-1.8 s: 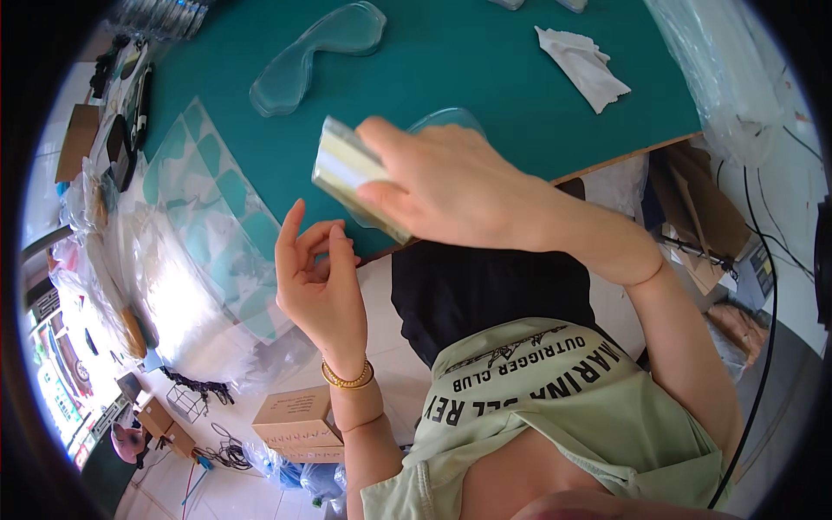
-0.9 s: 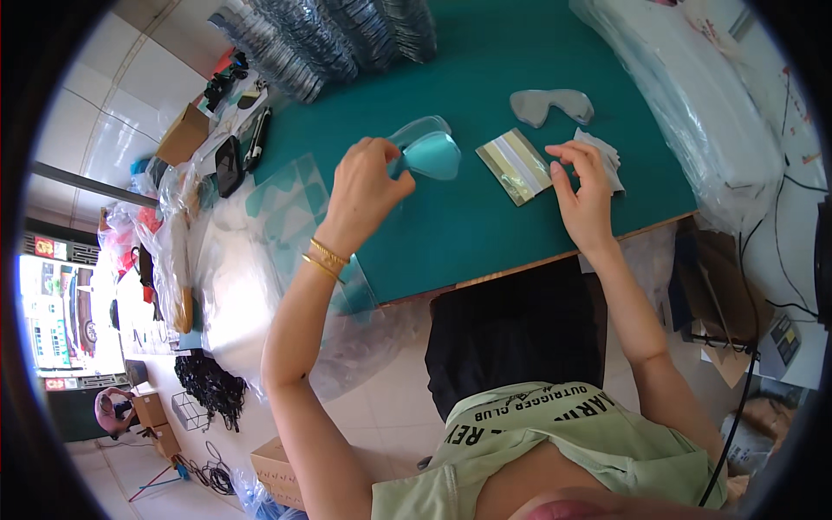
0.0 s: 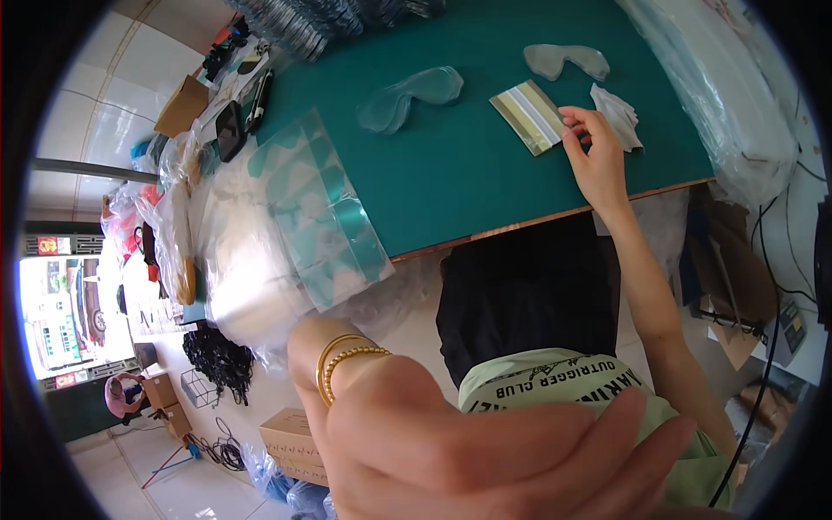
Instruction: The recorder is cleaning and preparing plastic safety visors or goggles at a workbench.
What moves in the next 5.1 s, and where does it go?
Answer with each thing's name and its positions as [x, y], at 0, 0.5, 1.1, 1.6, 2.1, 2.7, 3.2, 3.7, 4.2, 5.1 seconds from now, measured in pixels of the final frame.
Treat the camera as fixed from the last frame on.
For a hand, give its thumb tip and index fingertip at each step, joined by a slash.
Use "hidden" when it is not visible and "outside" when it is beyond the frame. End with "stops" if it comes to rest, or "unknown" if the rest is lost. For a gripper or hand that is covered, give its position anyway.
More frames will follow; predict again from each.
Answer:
white wiping cloth: [618, 117] [618, 117] [618, 117] [618, 117] [618, 117] [618, 117] [618, 117] [557, 127] [414, 225] [464, 176]
clear goggle lens: [567, 56] [567, 56] [567, 56] [567, 56] [567, 56] [557, 58] [451, 182] [451, 190] [461, 183] [439, 182]
left hand: [616, 503]/[613, 476] [585, 412]/[625, 396] [555, 398]/[641, 292] [506, 506]/[567, 406] [574, 336]/[578, 178] [485, 236]/[476, 227] [485, 311]/[489, 295] [435, 250]/[396, 203] [441, 243]/[405, 201] [425, 231]/[391, 197]
right hand: [559, 131]/[555, 112] [559, 126]/[557, 106] [558, 130]/[555, 111] [559, 130]/[555, 109] [567, 127]/[565, 111] [561, 65]/[556, 56] [466, 178]/[460, 158] [561, 124]/[558, 110] [437, 222]/[443, 213] [474, 174]/[481, 172]

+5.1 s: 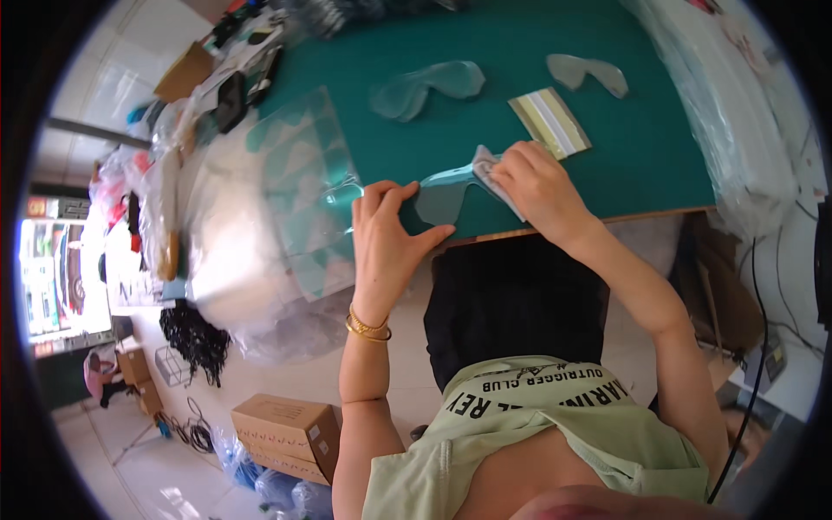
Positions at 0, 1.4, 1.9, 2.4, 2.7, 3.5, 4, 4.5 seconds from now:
white wiping cloth: [495, 177] [631, 146] stops
teal goggle-shaped film: hidden [306, 177] outside [442, 144] [519, 245] [483, 188] stops
left hand: [444, 228]/[414, 186] [302, 194]/[299, 183] [206, 186]/[192, 187] [397, 182]/[387, 161] [457, 270]/[440, 258] [431, 208]/[415, 188] stops
right hand: [504, 177]/[513, 176] [311, 168]/[314, 158] [496, 9]/[481, 11] [463, 174]/[449, 182] [553, 255]/[578, 192] [541, 179]/[545, 192] unknown

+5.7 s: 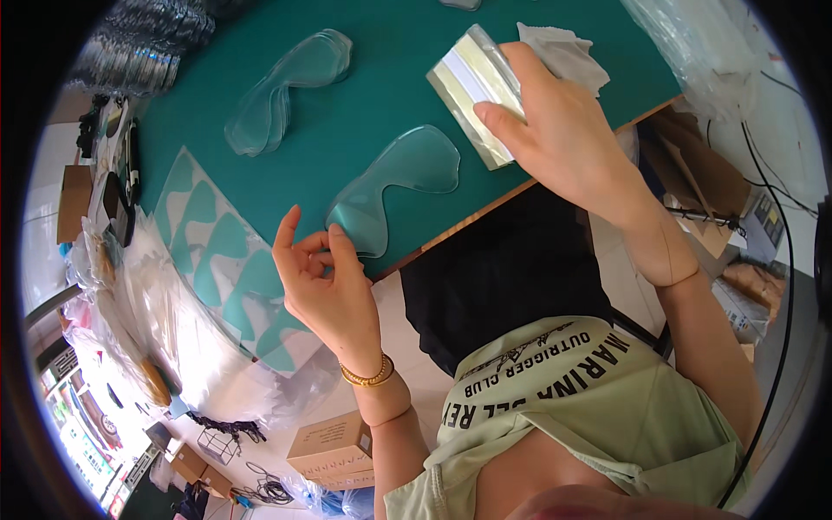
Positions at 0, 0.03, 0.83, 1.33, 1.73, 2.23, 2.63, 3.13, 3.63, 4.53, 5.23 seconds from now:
striped yellow squeegee card: [480, 95] [477, 93] [368, 156] [361, 146] [342, 170] [428, 61] stops
white wiping cloth: [568, 56] [568, 56] [568, 56] [568, 56] [568, 56] [568, 56] [568, 56] [530, 37] [342, 234] [419, 147] [548, 57]
clear goggle lens: [387, 177] [388, 176] [370, 202] [367, 200] [367, 200] [375, 165] [274, 76] [273, 88] stops
clear goggle lens: hidden hidden hidden hidden hidden outside outside [390, 171] [383, 172] [378, 183] [373, 189]
teal goggle-shaped film: [387, 177] [388, 176] [370, 202] [367, 200] [367, 200] [375, 165] [275, 76] [286, 70] hidden hidden hidden
left hand: [335, 231]/[301, 214] [335, 230]/[301, 212] [339, 220]/[298, 201] [341, 247]/[301, 221] [326, 266]/[297, 240] [374, 180]/[348, 157] [274, 90]/[255, 80] [338, 217]/[304, 180] [387, 250]/[329, 212] [378, 253]/[326, 215] [286, 362]/[299, 358]
right hand: [481, 115]/[495, 73] [482, 113]/[497, 71] [380, 171]/[395, 132] [368, 165]/[386, 131] [358, 174]/[377, 140] outside outside [515, 53]/[505, 32] [383, 229]/[373, 221] [432, 146]/[434, 141] [327, 290]/[311, 294]

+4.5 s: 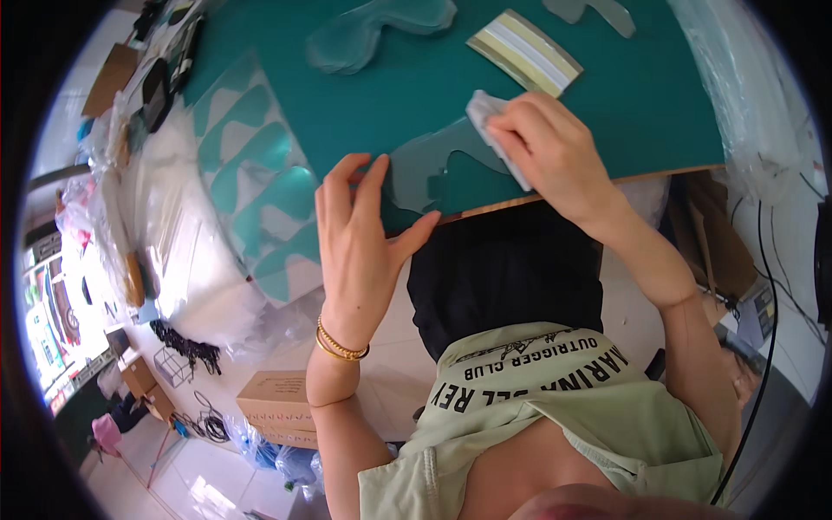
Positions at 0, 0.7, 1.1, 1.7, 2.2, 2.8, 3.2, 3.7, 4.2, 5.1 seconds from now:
striped yellow squeegee card: [525, 55] [525, 55] [525, 55] [525, 55] [525, 55] [525, 55] [525, 55] [525, 55] [516, 64] [550, 102]
white wiping cloth: [497, 131] [639, 99] stops
teal goggle-shaped film: [289, 260] [289, 260] [271, 281] [303, 308] [503, 243] [452, 151] [451, 155] [450, 158] [447, 165] [457, 150]
clear backing sheet with teal cutouts: [257, 179] [261, 192] [258, 203] [260, 166] stops
left hand: [418, 217]/[383, 162] [280, 299]/[293, 299] [281, 297]/[288, 292] [292, 337]/[283, 317] [423, 280]/[410, 266] [388, 189]/[368, 167] [386, 192]/[359, 168] [388, 195]/[357, 171] [390, 196]/[358, 170] [391, 181]/[359, 156]
right hand: [506, 136]/[511, 131] [366, 233]/[349, 232] [283, 294]/[289, 277] [376, 297]/[366, 318] [558, 200]/[564, 175] [521, 131]/[528, 146] [519, 137]/[529, 151] [520, 139]/[530, 153] [528, 100]/[546, 88] [552, 99]/[575, 80]

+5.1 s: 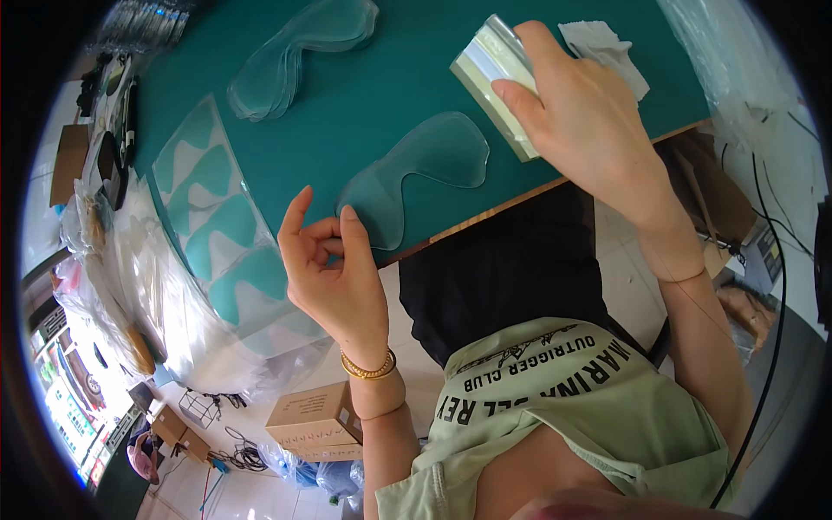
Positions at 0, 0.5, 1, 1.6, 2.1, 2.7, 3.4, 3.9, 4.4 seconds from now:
striped yellow squeegee card: [503, 86] [442, 151] [437, 142] [377, 136] [354, 202] [477, 23] stops
white wiping cloth: [607, 55] [607, 55] [607, 55] [607, 55] [607, 55] [607, 55] [607, 55] [390, 171] [356, 216]
clear goggle lens: [410, 165] [390, 179] [385, 178] [383, 192] [412, 152] [348, 127] [286, 51] stops
clear goggle lens: hidden hidden hidden hidden hidden outside [411, 169] [385, 188] [411, 168]
teal goggle-shaped film: [410, 165] [388, 178] [384, 178] [383, 192] [412, 152] [350, 127] [301, 38] hidden hidden
left hand: [349, 212]/[311, 193] [340, 216]/[307, 195] [337, 214]/[305, 192] [339, 217]/[309, 192] [298, 234]/[275, 205] [348, 155]/[324, 131] [285, 154]/[261, 114] [388, 248]/[334, 192] [391, 243]/[339, 192]
right hand: [504, 84]/[527, 56] [449, 152]/[478, 117] [430, 139]/[463, 110] [375, 143]/[409, 112] [359, 194]/[381, 155] outside [488, 98]/[475, 71] [430, 187]/[416, 175] [377, 214]/[377, 203]

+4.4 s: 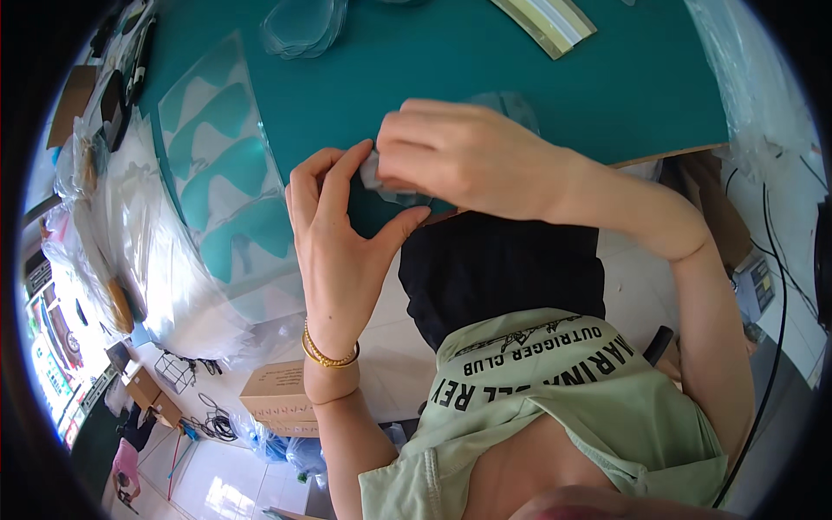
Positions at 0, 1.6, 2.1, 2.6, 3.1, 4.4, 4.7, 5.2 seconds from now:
white wiping cloth: [385, 175] [649, 50] stops
teal goggle-shaped film: hidden [211, 77] [211, 77] [214, 74] [149, 68] [127, 142] [472, 206] [464, 122]
clear backing sheet with teal cutouts: [226, 175] [245, 174] [258, 180] [268, 174] [261, 193] [231, 172] stops
left hand: [412, 212]/[366, 150] [201, 126]/[164, 132] [220, 120]/[170, 114] [224, 108]/[171, 109] [164, 116]/[164, 109] [75, 200]/[97, 150] [353, 275]/[337, 243] [378, 161]/[370, 135]
right hand: [405, 178]/[408, 166] outside [226, 97]/[211, 35] [222, 79]/[220, 48] [145, 54]/[131, 43] [127, 162]/[94, 177] [575, 129]/[565, 94] [550, 96]/[550, 108]

